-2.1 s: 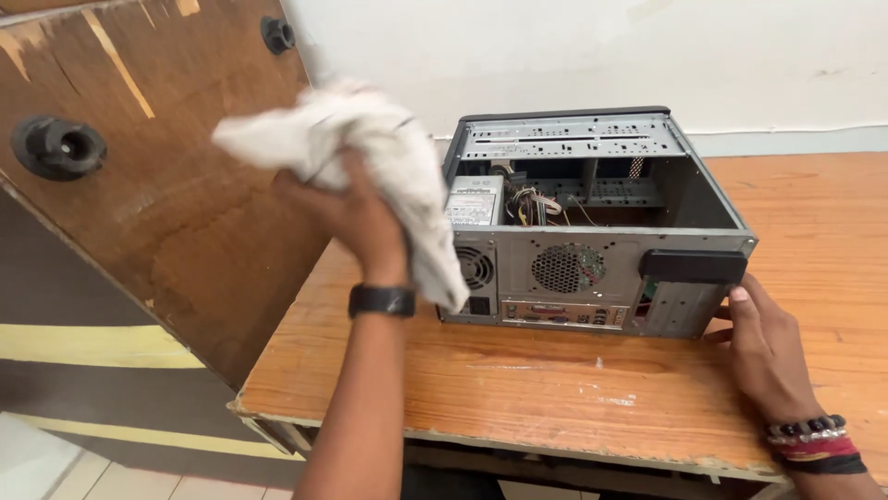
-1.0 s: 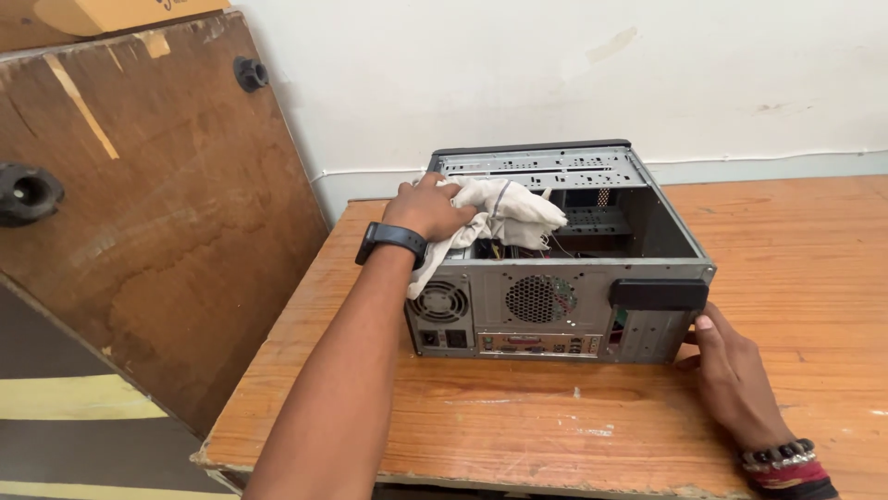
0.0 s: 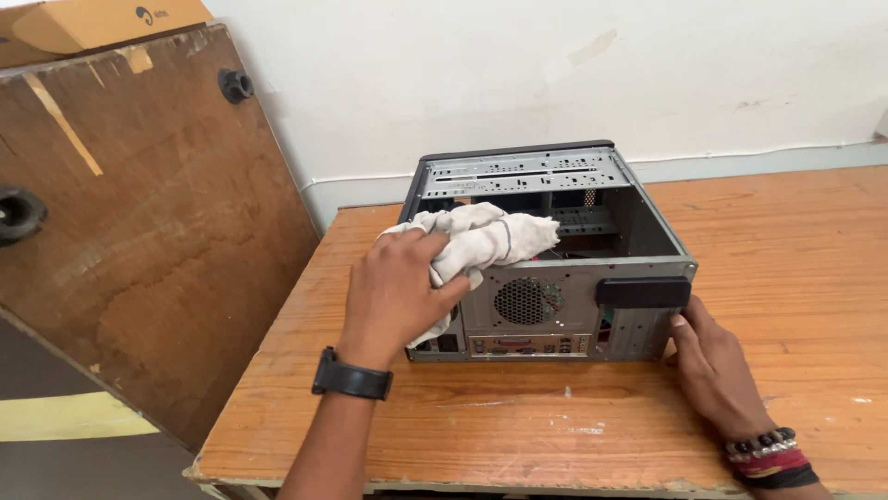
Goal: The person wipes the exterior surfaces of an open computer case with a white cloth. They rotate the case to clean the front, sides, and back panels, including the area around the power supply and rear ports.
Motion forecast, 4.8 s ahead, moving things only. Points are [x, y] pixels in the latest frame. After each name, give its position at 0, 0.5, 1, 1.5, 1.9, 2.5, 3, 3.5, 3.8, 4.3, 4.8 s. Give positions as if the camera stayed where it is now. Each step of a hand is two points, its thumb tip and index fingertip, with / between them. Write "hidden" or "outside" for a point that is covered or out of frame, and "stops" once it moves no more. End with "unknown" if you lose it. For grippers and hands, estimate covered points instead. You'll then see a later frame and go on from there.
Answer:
white cloth with a blue stripe: [469, 243] [471, 223] [474, 222] [470, 229] [480, 258] [624, 263] [633, 253] [570, 257] [572, 228] [677, 146] [543, 265]
left hand: [466, 280]/[445, 249] [478, 236]/[456, 199] [471, 229]/[456, 200] [464, 240]/[444, 234] [474, 285]/[457, 253] [689, 295]/[644, 253] [693, 305]/[700, 255] [581, 273]/[540, 256] [546, 212]/[518, 207] [594, 132]/[577, 116] [539, 296]/[530, 243]
right hand: [679, 315]/[669, 295] [684, 313]/[670, 295] [681, 314]/[670, 293] [679, 313]/[669, 293] [676, 315]/[670, 296] [674, 318]/[668, 300] [683, 322]/[671, 304] [681, 329]/[692, 265] [662, 317]/[714, 250] [647, 322]/[687, 256] [630, 329]/[683, 255]

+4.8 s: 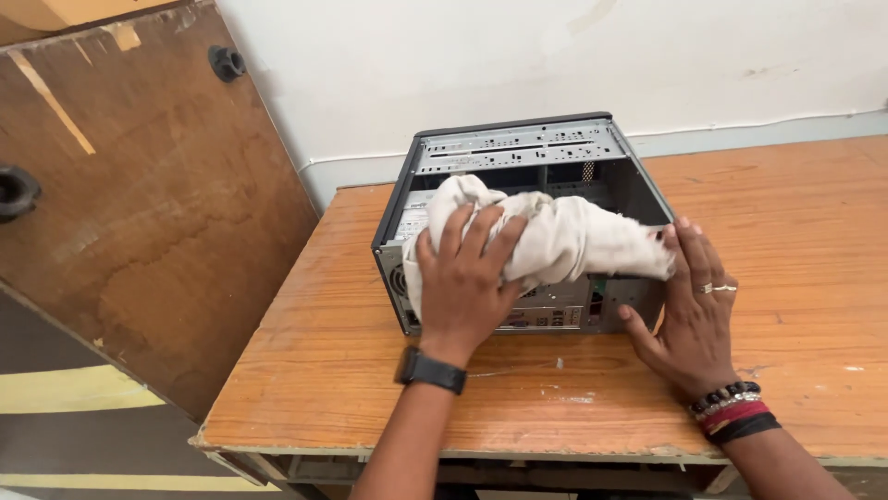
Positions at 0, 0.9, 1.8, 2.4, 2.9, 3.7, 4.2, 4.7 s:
white cloth with a blue stripe: [534, 239] [475, 265] [505, 286] [464, 270] [508, 282] [459, 221] [451, 218] [457, 209]
left hand: [530, 270]/[520, 217] [495, 315]/[477, 266] [516, 336]/[522, 285] [483, 306]/[473, 264] [517, 321]/[522, 277] [434, 203]/[415, 196] [425, 193]/[419, 176] [409, 196]/[408, 196]
right hand: [620, 303]/[674, 228] [619, 312]/[673, 232] [626, 301]/[674, 228] [634, 295]/[676, 226] [632, 295]/[678, 226] [636, 300]/[678, 233] [644, 298]/[684, 231] [647, 297]/[684, 231]

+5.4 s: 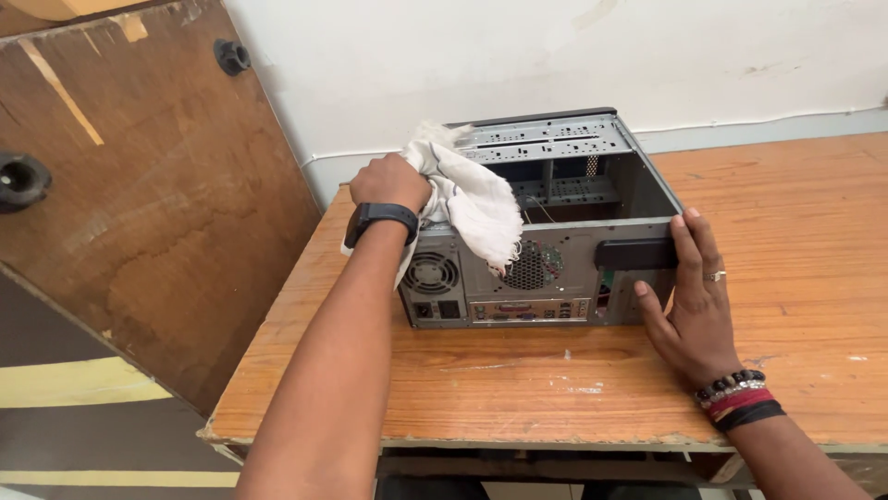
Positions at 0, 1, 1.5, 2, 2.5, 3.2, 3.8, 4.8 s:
white cloth with a blue stripe: [455, 194] [451, 218] [469, 227] [500, 222] [523, 251] [484, 248] [609, 242] [600, 259]
left hand: [417, 180]/[406, 179] [418, 203]/[396, 190] [441, 222]/[447, 193] [475, 212]/[445, 164] [540, 225]/[499, 220] [477, 238]/[437, 213] [685, 234]/[639, 210] [622, 241]/[572, 228]
right hand: [642, 282]/[680, 218] [644, 285]/[680, 220] [642, 286]/[677, 222] [642, 286]/[675, 223] [640, 287]/[681, 221] [647, 284]/[682, 221] [663, 289]/[697, 223] [649, 294]/[689, 226]

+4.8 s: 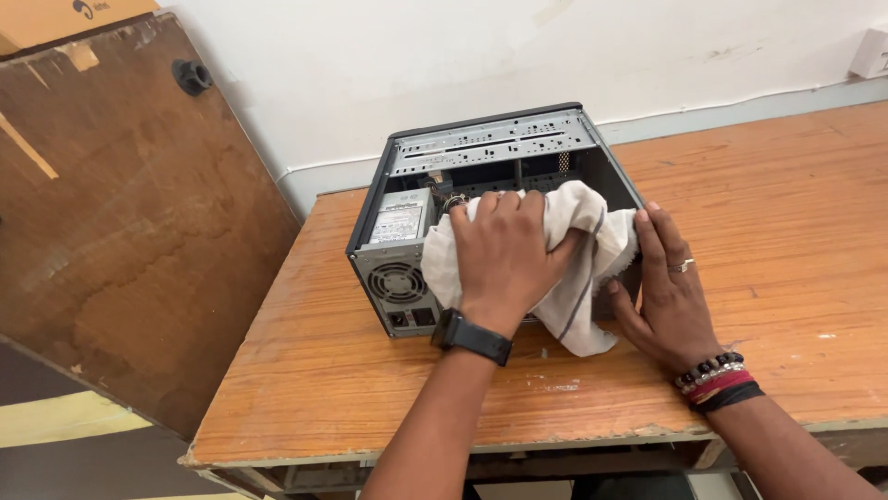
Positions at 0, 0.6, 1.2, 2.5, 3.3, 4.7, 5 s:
white cloth with a blue stripe: [562, 253] [454, 251] [321, 260] [481, 338] [441, 260] [574, 239] [545, 260]
left hand: [581, 233]/[533, 223] [446, 265]/[411, 231] [334, 258]/[312, 230] [526, 365]/[499, 331] [453, 225]/[416, 199] [594, 241]/[577, 199] [555, 289]/[556, 261]

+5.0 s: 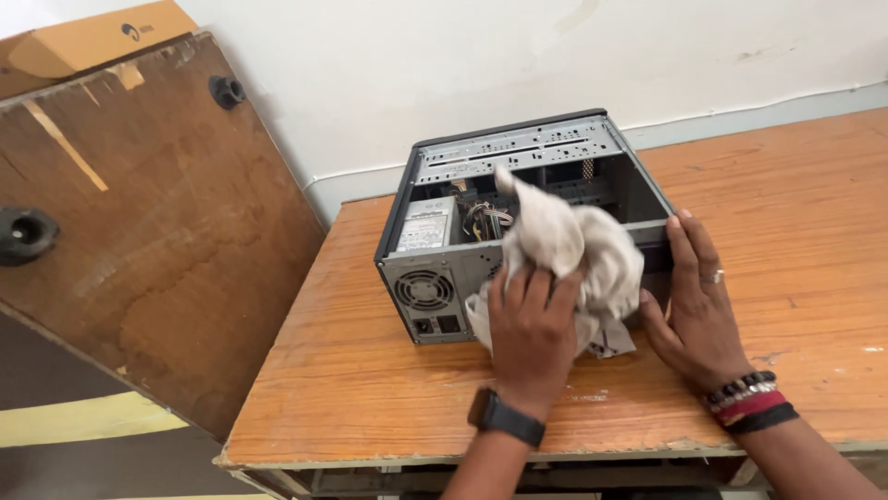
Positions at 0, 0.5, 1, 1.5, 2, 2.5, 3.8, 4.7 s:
white cloth with a blue stripe: [569, 264] [595, 311] [592, 346] [494, 309] [468, 345] [574, 359] [724, 352] [602, 262]
left hand: [579, 293]/[581, 265] [574, 386]/[596, 339] [362, 259]/[364, 224] [357, 275]/[375, 223] [350, 272]/[360, 258] [360, 282]/[370, 245] [417, 211]/[393, 206] [386, 184]/[385, 207]
right hand: [642, 293]/[678, 219] [569, 401]/[603, 298] [588, 393]/[604, 338] [455, 357]/[450, 308] [383, 393]/[366, 342] [487, 387]/[485, 325] [685, 341]/[709, 320] [483, 227]/[513, 201]

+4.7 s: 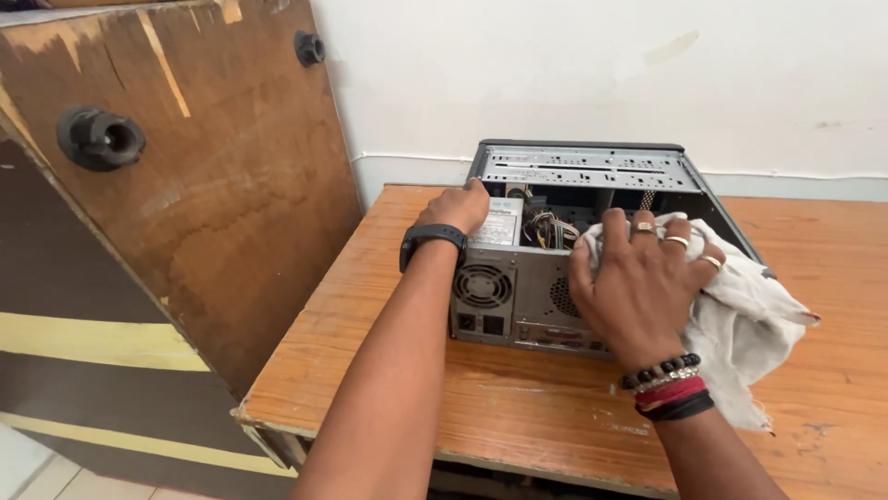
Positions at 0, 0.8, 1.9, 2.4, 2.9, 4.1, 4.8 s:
white cloth with a blue stripe: [708, 306] [753, 277] [630, 292] [697, 296] [687, 264] [626, 374] [694, 409]
left hand: [474, 178]/[460, 201] [472, 178]/[460, 203] [478, 180]/[464, 208] [480, 180]/[462, 206] [483, 178]/[471, 202] [488, 183]/[467, 209] [499, 175]/[470, 206]
right hand: [583, 243]/[617, 224] [675, 247]/[686, 226] [504, 231]/[549, 261] [579, 242]/[632, 272] [602, 280]/[640, 242] [543, 400]/[539, 345] [596, 386]/[624, 349]

